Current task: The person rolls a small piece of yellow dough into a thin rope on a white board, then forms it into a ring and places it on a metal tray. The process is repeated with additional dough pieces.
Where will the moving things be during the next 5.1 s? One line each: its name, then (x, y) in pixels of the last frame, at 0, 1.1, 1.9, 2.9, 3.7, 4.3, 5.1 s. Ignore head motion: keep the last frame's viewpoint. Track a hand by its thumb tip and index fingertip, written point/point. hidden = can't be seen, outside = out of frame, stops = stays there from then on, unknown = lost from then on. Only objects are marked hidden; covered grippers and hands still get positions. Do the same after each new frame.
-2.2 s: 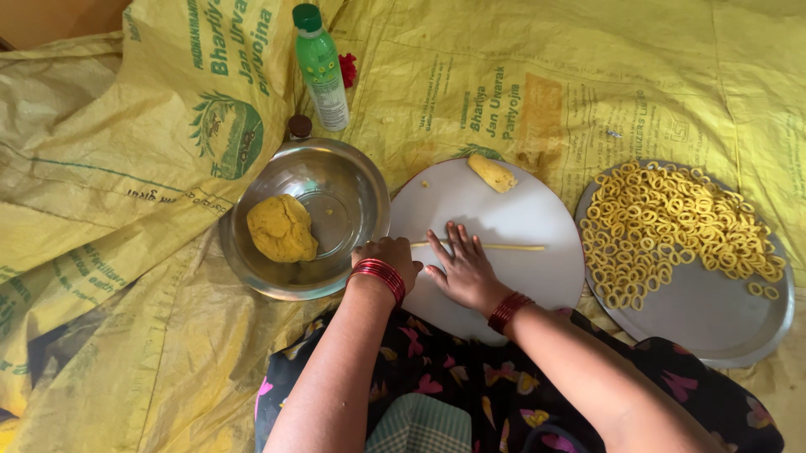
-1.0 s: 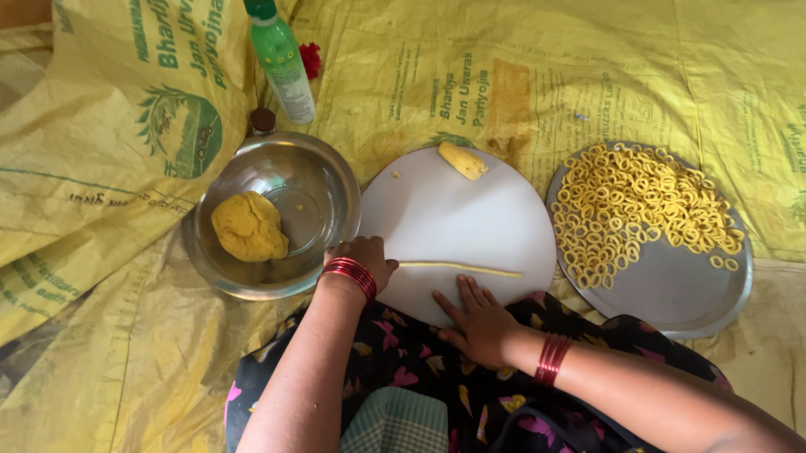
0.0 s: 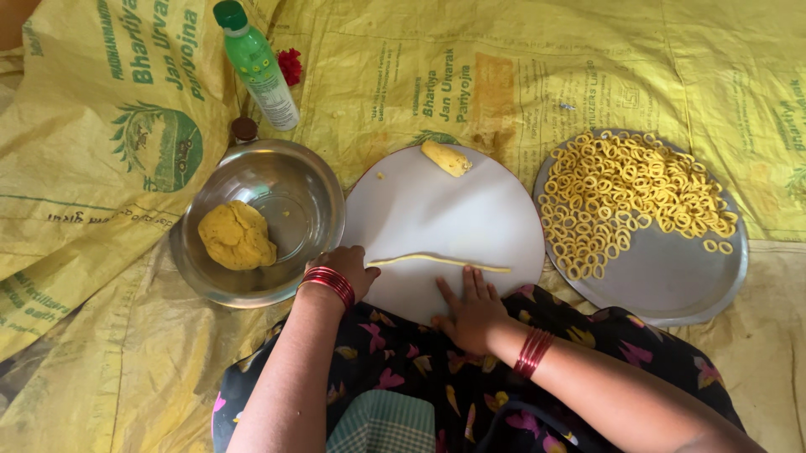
thin yellow dough rope: (438, 259) (440, 234) (443, 230) (444, 236) (443, 243) (444, 236) (444, 227)
right hand: (434, 317)/(440, 274) (435, 272)/(443, 231) (444, 265)/(454, 226) (450, 286)/(468, 244) (451, 293)/(471, 253) (453, 283)/(471, 242) (468, 261)/(490, 222)

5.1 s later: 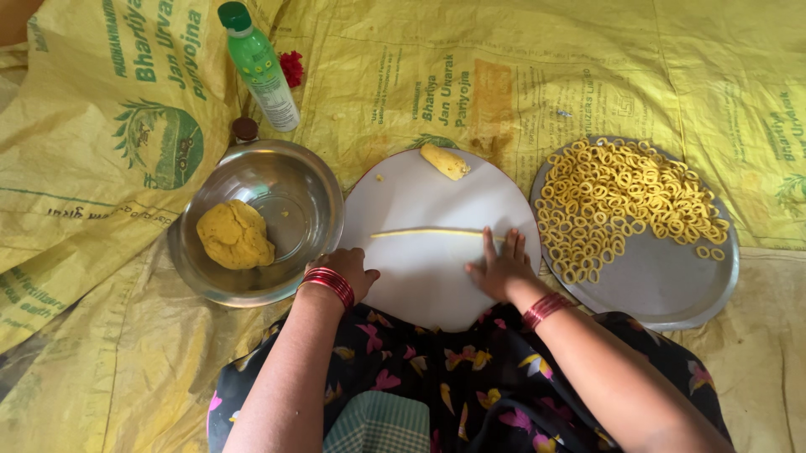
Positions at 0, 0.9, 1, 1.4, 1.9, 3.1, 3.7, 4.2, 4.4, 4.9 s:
thin yellow dough rope: (443, 230) (435, 249) (436, 252) (440, 243) (449, 269) (451, 270) (450, 255) (445, 251) (441, 253) (436, 252)
left hand: (377, 273)/(357, 264) (371, 277)/(351, 275) (371, 276)/(351, 276) (377, 272)/(358, 268) (379, 270)/(359, 267) (382, 269)/(363, 261) (387, 268)/(368, 261) (335, 241)/(314, 235) (333, 238)/(312, 233) (338, 237)/(320, 235)
right hand: (466, 264)/(489, 226) (461, 229)/(469, 194) (464, 243)/(469, 207) (466, 209)/(485, 180) (470, 249)/(481, 215) (456, 234)/(472, 202) (445, 223)/(468, 191) (443, 202)/(478, 179) (432, 216)/(468, 190) (429, 205)/(467, 184)

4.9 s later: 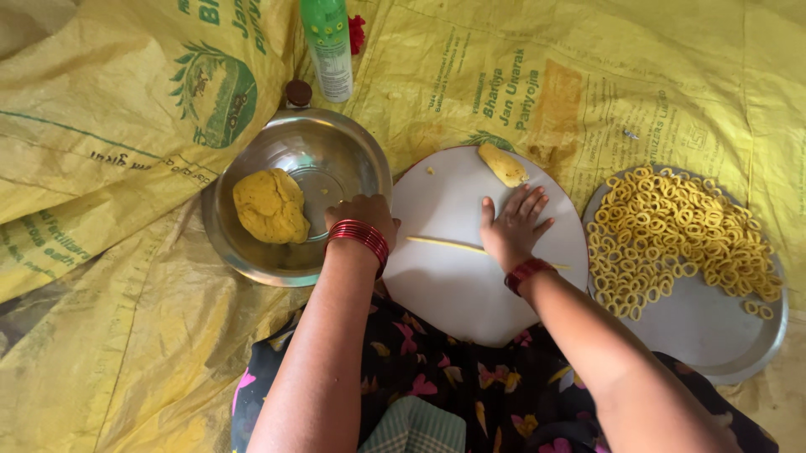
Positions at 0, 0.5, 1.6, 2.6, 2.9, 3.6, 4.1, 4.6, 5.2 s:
thin yellow dough rope: (481, 250) (479, 276) (476, 257) (481, 261) (479, 276) (481, 269) (492, 259) (484, 254) (477, 261)
left hand: (397, 221)/(376, 214) (400, 221)/(380, 219) (406, 226)/(386, 219) (400, 221)/(391, 218) (404, 217)/(394, 215) (409, 207)/(399, 215) (410, 224)/(395, 213) stops
right hand: (484, 201)/(526, 186) (459, 248)/(494, 220) (430, 208)/(448, 174) (412, 233)/(422, 197) (400, 258)/(412, 223) (373, 262)/(401, 208) (392, 219)/(418, 174) (378, 223)/(399, 180) (433, 213)/(457, 182)

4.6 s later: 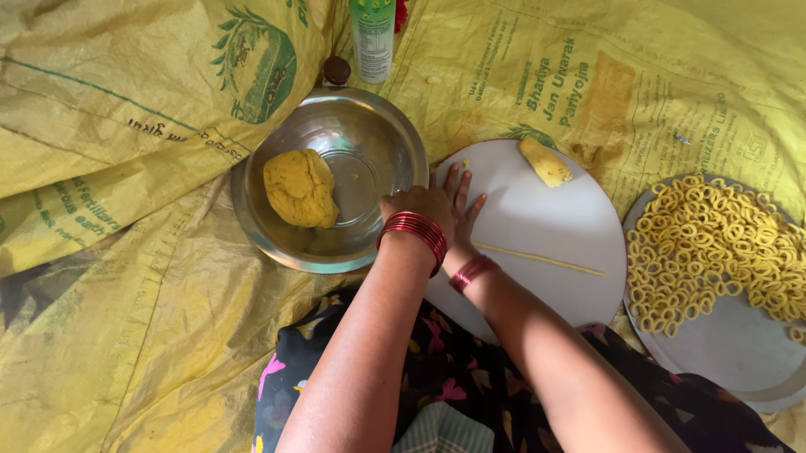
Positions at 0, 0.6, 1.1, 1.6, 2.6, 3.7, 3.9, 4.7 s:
thin yellow dough rope: (516, 253) (510, 260) (520, 234) (513, 261) (504, 256) (518, 243) (514, 251) (511, 251)
right hand: (408, 213)/(433, 170) (468, 207)/(494, 177) (456, 192)/(479, 160) (463, 257)/(479, 216) (496, 236)/(511, 198) (546, 194)/(583, 172) (536, 223)/(567, 196) (571, 208)/(600, 184)

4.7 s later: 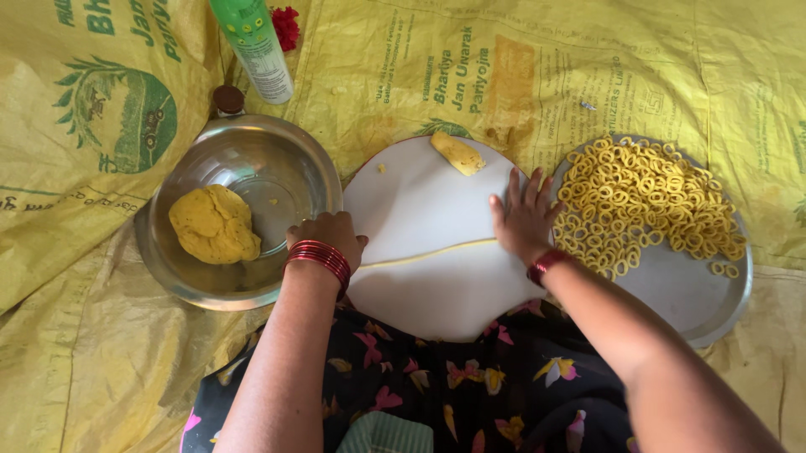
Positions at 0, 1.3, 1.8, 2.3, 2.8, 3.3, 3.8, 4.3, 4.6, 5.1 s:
thin yellow dough rope: (446, 249) (450, 233) (449, 243) (446, 243) (445, 229) (446, 237) (443, 228) (448, 233) (442, 234) (441, 243)
left hand: (364, 238)/(343, 237) (365, 238)/(344, 234) (365, 238)/(345, 235) (366, 238)/(345, 236) (367, 237)/(347, 235) (367, 237)/(346, 235) (368, 239)/(347, 239) (368, 255)/(348, 251) (385, 276)/(358, 268) (473, 288)/(473, 254)
right hand: (491, 198)/(515, 171) (506, 183)/(527, 156) (537, 199)/(556, 179) (487, 229)/(499, 196) (485, 216)/(498, 183) (457, 217)/(478, 185) (457, 212)/(486, 183) (544, 224)/(548, 218) (523, 248)/(523, 238) (507, 255)/(504, 256)

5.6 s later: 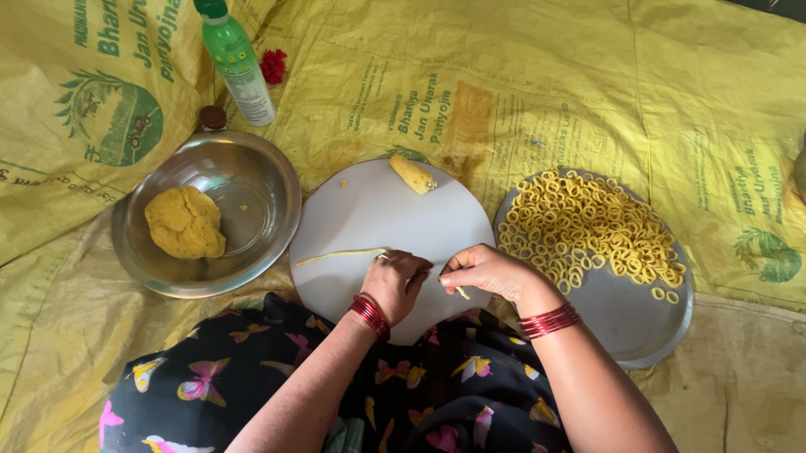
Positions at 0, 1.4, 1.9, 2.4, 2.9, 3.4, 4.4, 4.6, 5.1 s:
small yellow dough ring piece: (460, 289) (437, 260) (435, 259) (438, 262) (433, 257) (433, 256) (434, 270) (434, 271) (440, 265)
left hand: (422, 275)/(428, 263) (425, 258)/(423, 249) (427, 261)/(425, 251) (429, 263)/(415, 241) (424, 254)/(424, 247) (421, 252)/(426, 247) (428, 267)/(429, 264) (428, 266)/(427, 265) (423, 260)/(424, 261)
right hand: (444, 277)/(443, 279) (449, 257)/(444, 250) (441, 259)/(438, 253) (442, 264)/(434, 251) (445, 261)/(442, 232) (444, 260)/(442, 234) (440, 270)/(437, 235) (442, 265)/(438, 236) (449, 266)/(448, 232)

